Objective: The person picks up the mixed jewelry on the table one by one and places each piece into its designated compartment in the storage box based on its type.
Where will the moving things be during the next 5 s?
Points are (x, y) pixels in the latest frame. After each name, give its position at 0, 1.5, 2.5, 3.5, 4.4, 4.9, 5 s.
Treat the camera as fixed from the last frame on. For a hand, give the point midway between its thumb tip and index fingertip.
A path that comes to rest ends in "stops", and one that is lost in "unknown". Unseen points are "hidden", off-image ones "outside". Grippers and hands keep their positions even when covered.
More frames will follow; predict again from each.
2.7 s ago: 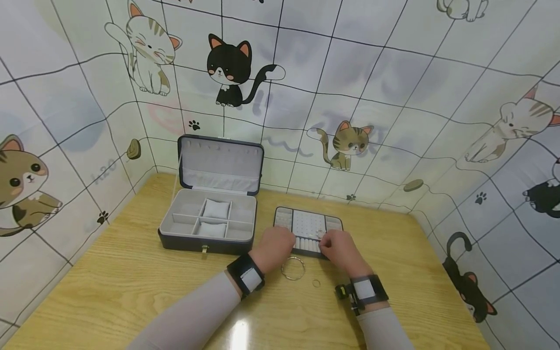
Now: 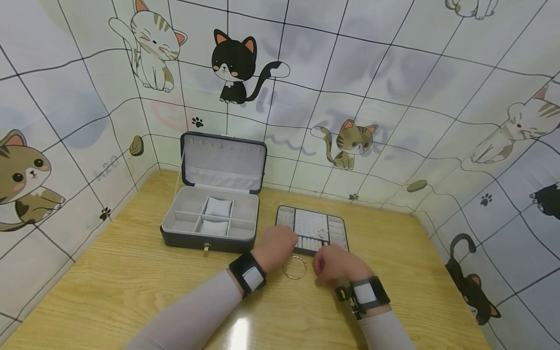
small gold ring: hidden (317, 282) (307, 270) (313, 249) (322, 240) stops
right hand: (321, 281) (326, 282) (315, 277) (316, 253) (325, 242) stops

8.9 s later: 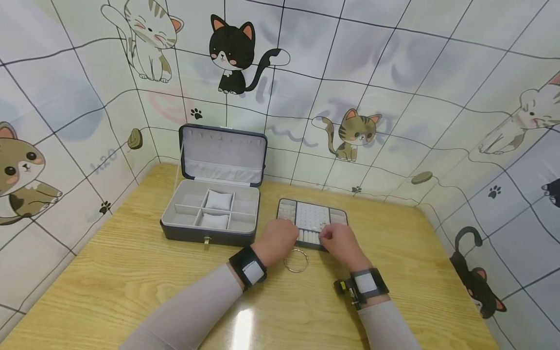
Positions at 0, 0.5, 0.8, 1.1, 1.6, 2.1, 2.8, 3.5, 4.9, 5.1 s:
right hand: (324, 241) (325, 240) (326, 239) (326, 239) (317, 240) (312, 247) (310, 251) (310, 258) (315, 251) (317, 249)

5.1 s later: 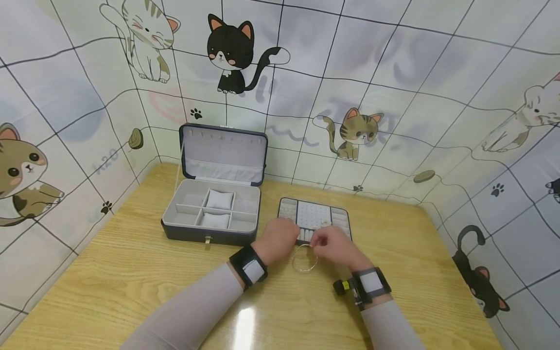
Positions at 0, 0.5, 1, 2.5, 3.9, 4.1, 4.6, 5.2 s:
thin metal bangle: (304, 258) (305, 251) (304, 248) (297, 240) (258, 212) (252, 212) (246, 219) (244, 222)
left hand: (293, 238) (291, 238) (291, 240) (298, 232) (266, 201) (259, 200) (248, 209) (250, 214)
right hand: (317, 250) (319, 245) (318, 243) stops

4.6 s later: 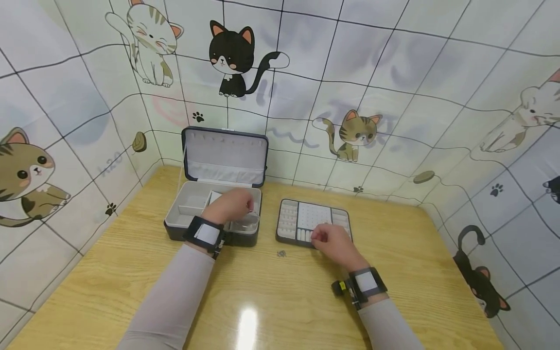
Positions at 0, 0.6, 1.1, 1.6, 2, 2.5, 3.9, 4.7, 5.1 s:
thin silver necklace: (281, 254) (281, 254) (281, 254) (281, 254) (281, 254) (281, 254) (283, 254) (303, 247) (311, 247)
left hand: (249, 210) (251, 215) (254, 219) (254, 218) (252, 217) (253, 212) (281, 218) (291, 239) (305, 243)
right hand: (316, 242) (315, 242) (316, 242) (316, 242) (310, 244) (296, 255) (303, 265) (314, 246) (326, 237)

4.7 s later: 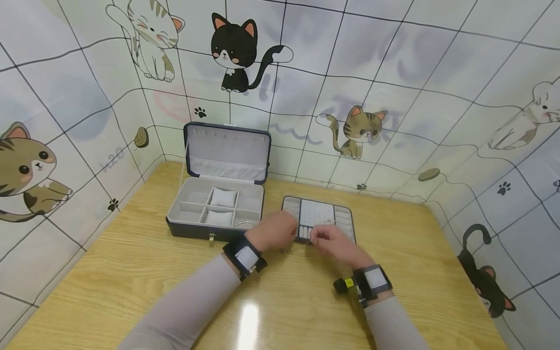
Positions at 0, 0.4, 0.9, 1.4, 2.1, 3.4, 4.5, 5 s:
thin silver necklace: (305, 245) (313, 245) (315, 243) (314, 252) (313, 255) (302, 228) (287, 219) (284, 218)
left hand: (293, 236) (308, 241) (314, 242) (325, 249) (321, 241) (303, 210) (287, 195) (283, 192)
right hand: (316, 244) (328, 235) (340, 234) (337, 235) (337, 234) (319, 237) (307, 244) (311, 244)

